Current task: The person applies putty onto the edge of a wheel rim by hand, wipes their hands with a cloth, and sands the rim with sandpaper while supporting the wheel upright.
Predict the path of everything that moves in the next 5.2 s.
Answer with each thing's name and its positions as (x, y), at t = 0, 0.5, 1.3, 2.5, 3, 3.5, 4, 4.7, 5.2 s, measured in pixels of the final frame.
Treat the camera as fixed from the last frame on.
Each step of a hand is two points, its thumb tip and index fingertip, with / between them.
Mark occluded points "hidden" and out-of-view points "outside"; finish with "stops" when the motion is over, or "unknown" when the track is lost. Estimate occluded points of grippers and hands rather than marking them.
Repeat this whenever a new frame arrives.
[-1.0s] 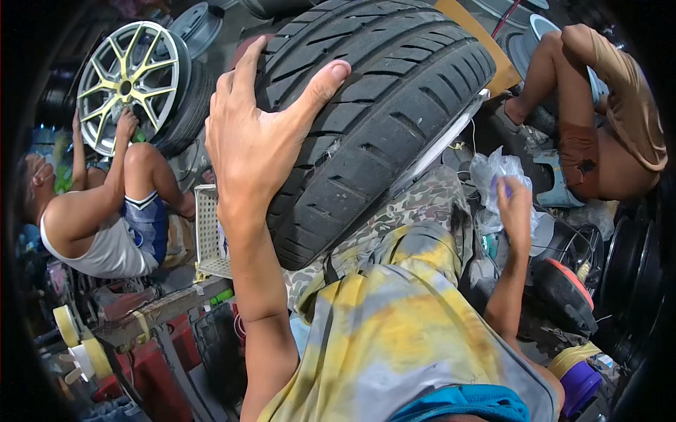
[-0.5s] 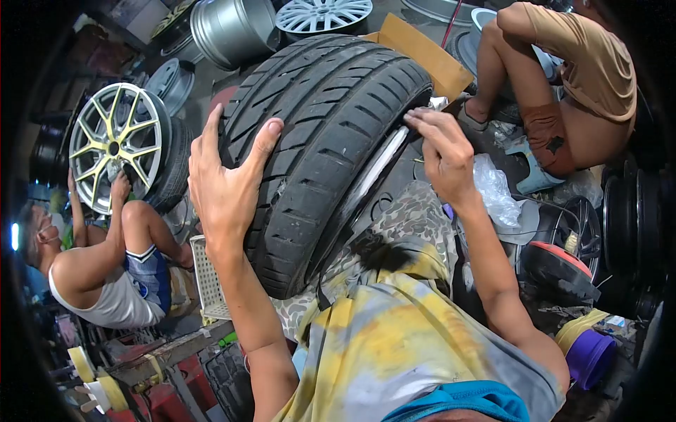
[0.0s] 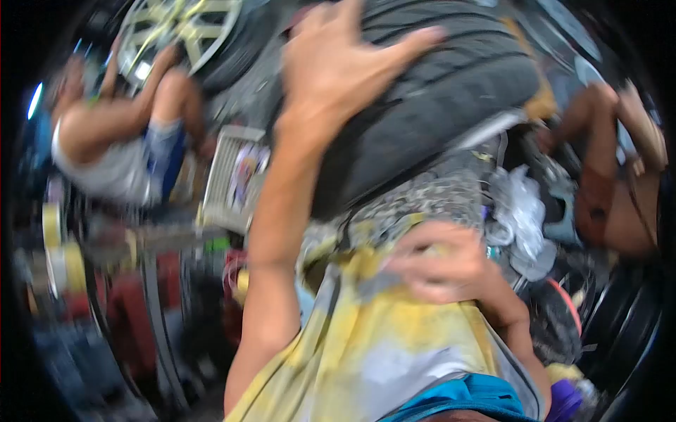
wheel with black tire: (407, 100) (404, 111) (448, 88) (406, 125) (388, 112) (367, 99) stops
small yellowish putty mixing board: hidden hidden hidden (262, 236) (261, 233) (260, 229) (263, 230) (242, 209) (215, 199)
thin metal putty knife: hidden hidden hidden (364, 209) (364, 209) (364, 209) (371, 217) (272, 212) (238, 187)
left hand: (427, 39)/outside (202, 196)/(205, 199) (294, 228)/(289, 224) (250, 234)/(251, 235) unknown
right hand: (412, 278)/(400, 270) (562, 121)/(553, 102) (534, 20)/(533, 11) (451, 103)/(464, 90) unknown

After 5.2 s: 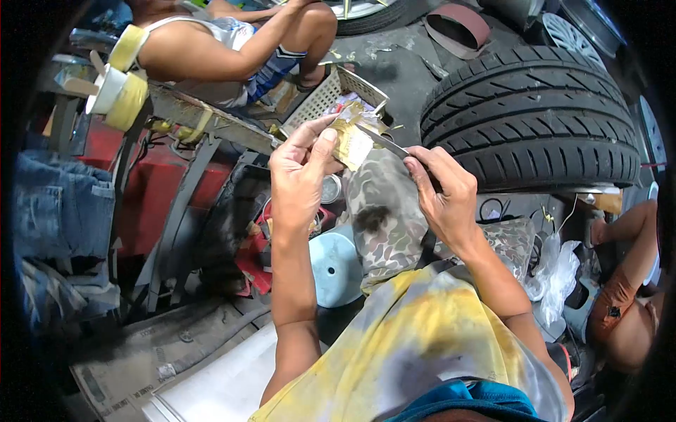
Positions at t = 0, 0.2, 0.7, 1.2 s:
small yellowish putty mixing board: (351, 141) (347, 138) (319, 149) (318, 162)
thin metal putty knife: (393, 148) (384, 148) (355, 173) (355, 171)
left hand: (334, 128)/(335, 114) (323, 123)/(332, 113) (299, 140)/(308, 134) (299, 153)/(307, 149)
right hand: (409, 161)/(412, 150) (400, 158)/(402, 146) (372, 180)/(371, 172) (364, 177)/(363, 171)

